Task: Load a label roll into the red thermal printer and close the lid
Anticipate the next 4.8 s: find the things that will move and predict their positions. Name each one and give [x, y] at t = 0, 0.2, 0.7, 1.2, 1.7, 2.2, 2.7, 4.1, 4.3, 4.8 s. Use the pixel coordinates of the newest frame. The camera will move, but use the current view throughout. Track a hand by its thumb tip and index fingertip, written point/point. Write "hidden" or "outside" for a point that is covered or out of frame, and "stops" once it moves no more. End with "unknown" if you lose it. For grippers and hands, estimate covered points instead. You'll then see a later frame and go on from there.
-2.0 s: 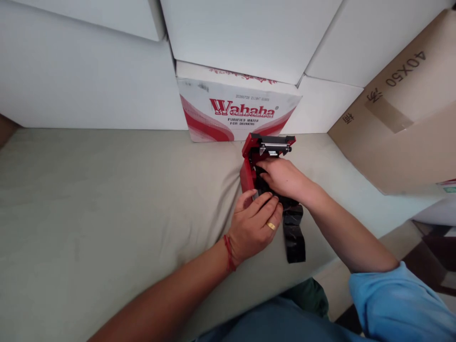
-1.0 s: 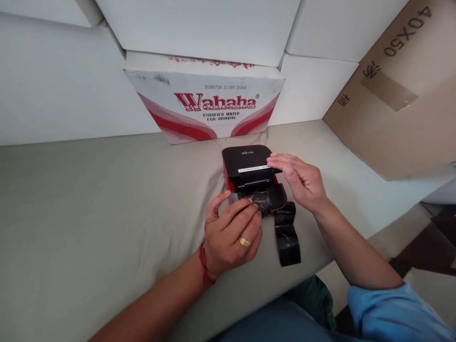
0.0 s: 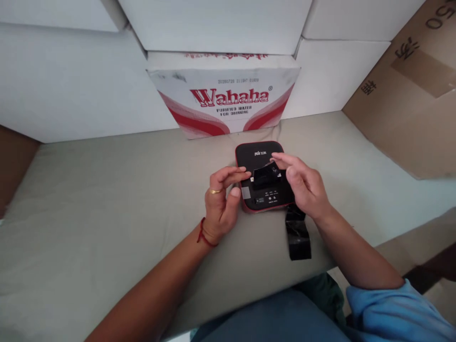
red and black thermal printer: [264, 177] [263, 177] [267, 171] [261, 170] [259, 171] [256, 169] [256, 169] [256, 169] [256, 169] [259, 175]
black marbled label roll: [266, 174] [266, 197] [270, 198] [265, 186] [265, 182] [314, 205] [307, 223] stops
black marbled label roll: [298, 231] [298, 231] [298, 231] [298, 231] [298, 231] [298, 231] [296, 234] [260, 182] [255, 180] [262, 190]
left hand: [237, 190]/[237, 171] [241, 185]/[228, 158] [250, 192]/[228, 148] [247, 192]/[238, 153] [242, 186]/[237, 155] [229, 183]/[228, 182] [228, 186]/[230, 183] [277, 217]/[281, 203] [277, 216]/[281, 206] [277, 219]/[282, 209]
right hand: [286, 169]/[269, 159] [284, 197]/[264, 194] [295, 212]/[273, 202] [277, 166]/[268, 167] [269, 173]/[257, 168] [321, 188]/[314, 184] [294, 211]/[283, 205] [259, 172]/[251, 170] [276, 137]/[271, 141] [295, 128]/[273, 136]

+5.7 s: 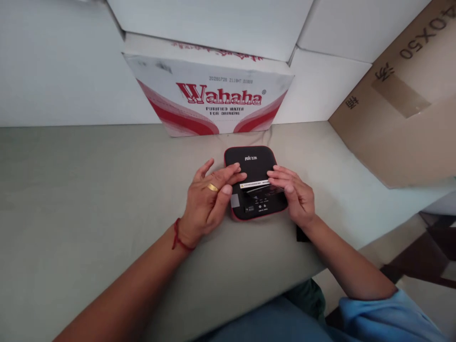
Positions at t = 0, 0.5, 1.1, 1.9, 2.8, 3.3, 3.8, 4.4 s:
red and black thermal printer: [255, 181] [251, 184] [254, 182] [251, 172] stops
black marbled label roll: [302, 234] [302, 234] [302, 234] [302, 234] [302, 234] [309, 210] [326, 215] [259, 187]
black marbled label roll: [258, 192] [256, 210] [261, 207] [254, 191] [301, 196] [298, 210] stops
left hand: [230, 186]/[242, 167] [217, 173]/[210, 150] [235, 198]/[211, 154] [256, 264]/[255, 288] [244, 266]/[242, 293] [254, 247]/[256, 266] [244, 244]/[261, 246] [257, 234]/[277, 205]
right hand: [288, 186]/[265, 183] [280, 227]/[260, 208] [285, 226]/[267, 210] [257, 173]/[247, 169] [291, 173]/[285, 172] [302, 196]/[295, 188] [324, 208]/[300, 196] [249, 167]/[241, 166]

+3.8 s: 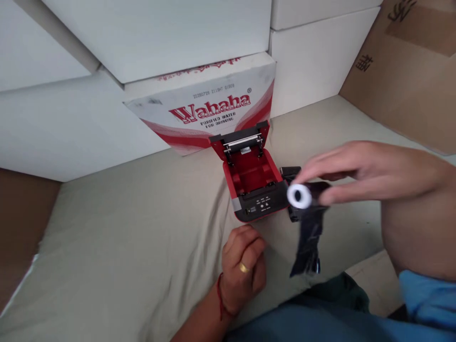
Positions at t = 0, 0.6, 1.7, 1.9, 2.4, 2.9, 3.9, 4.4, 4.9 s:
red and black thermal printer: [251, 174] [251, 174] [254, 175] [251, 176] [256, 181] [256, 183] [249, 175] stops
black marbled label roll: [309, 214] [255, 188] [260, 198] [260, 197] [259, 188] [266, 206] [256, 192] [256, 197] [332, 188]
left hand: [254, 245]/[268, 247] [265, 234]/[273, 205] [271, 224]/[280, 207] [269, 227]/[278, 207] [232, 213]/[224, 181] [234, 206]/[213, 175] [227, 196]/[221, 183] [230, 196]/[221, 185] [239, 200]/[229, 204]
right hand: [322, 202]/[296, 192] [250, 168]/[244, 168] [277, 180]/[261, 175] [277, 187]/[262, 182] [279, 189]/[263, 183] [286, 216]/[268, 207] [258, 176]/[261, 185] [240, 178]/[248, 181] [316, 167]/[307, 155]

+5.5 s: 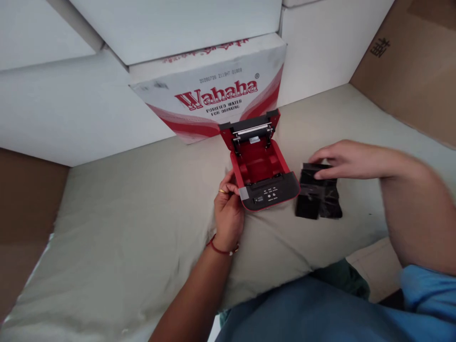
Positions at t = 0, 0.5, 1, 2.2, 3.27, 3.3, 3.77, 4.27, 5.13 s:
black marbled label roll: [312, 186] [261, 180] [256, 172] [264, 181] [272, 193] [272, 194] [266, 177] [262, 178] [305, 204]
left hand: [244, 189]/[236, 195] [229, 199]/[228, 196] [261, 210]/[270, 198] [221, 201]/[235, 174] [244, 189]/[225, 159] [246, 190]/[224, 159] [233, 185]/[231, 170] [236, 185]/[236, 189] [239, 188]/[237, 195]
right hand: [318, 167]/[309, 154] [261, 165]/[253, 159] [258, 161]/[254, 161] [286, 177]/[271, 170] [297, 208]/[277, 199] [296, 208]/[277, 199] [289, 164]/[278, 173] [256, 159]/[254, 164] [303, 173]/[301, 169]

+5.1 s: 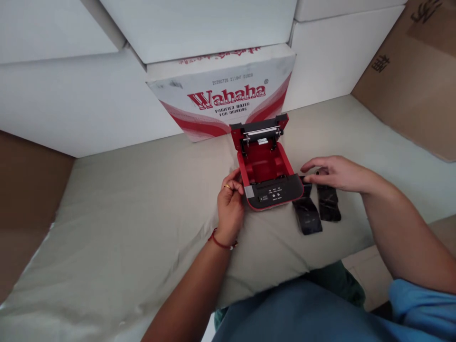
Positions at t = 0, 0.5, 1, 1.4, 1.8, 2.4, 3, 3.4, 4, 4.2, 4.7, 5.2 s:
black marbled label roll: [328, 198] [328, 196] [273, 183] [266, 179] [267, 179] [272, 191] [269, 177] [269, 177] [275, 192] [272, 181] [267, 181] [267, 179]
right hand: [305, 176]/[302, 173] [328, 185]/[326, 181] [274, 167]/[267, 161] [266, 159]/[261, 160] [276, 135]/[268, 139] [294, 165]/[279, 160] [293, 179]/[279, 175] [293, 182]/[279, 174] [302, 203]/[285, 199] [299, 204]/[284, 200] [268, 160]/[265, 167] [273, 170]/[266, 169]

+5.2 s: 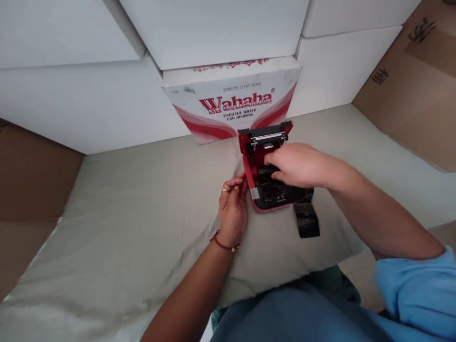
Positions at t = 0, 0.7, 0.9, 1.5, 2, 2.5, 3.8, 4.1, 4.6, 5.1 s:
black marbled label roll: [271, 181] [325, 215] stops
black marbled label roll: [306, 214] [305, 212] [321, 207] [267, 175] [266, 176] [268, 179] [275, 181] [279, 197] [274, 185] [278, 180]
left hand: [239, 184]/[238, 183] [247, 196]/[242, 199] [246, 195]/[242, 199] [260, 212]/[266, 196] [272, 208]/[276, 194] [273, 210]/[283, 207] [252, 192]/[258, 181] [255, 190]/[236, 156] [257, 189]/[240, 156] [243, 175]/[245, 166]
right hand: [276, 173]/[270, 172] [305, 188]/[298, 183] [322, 197]/[312, 191] [271, 165]/[266, 160] [269, 165]/[262, 163] [287, 124]/[279, 112] [302, 173]/[282, 174] [305, 197]/[282, 193] [304, 207]/[285, 194] [275, 168]/[266, 164]

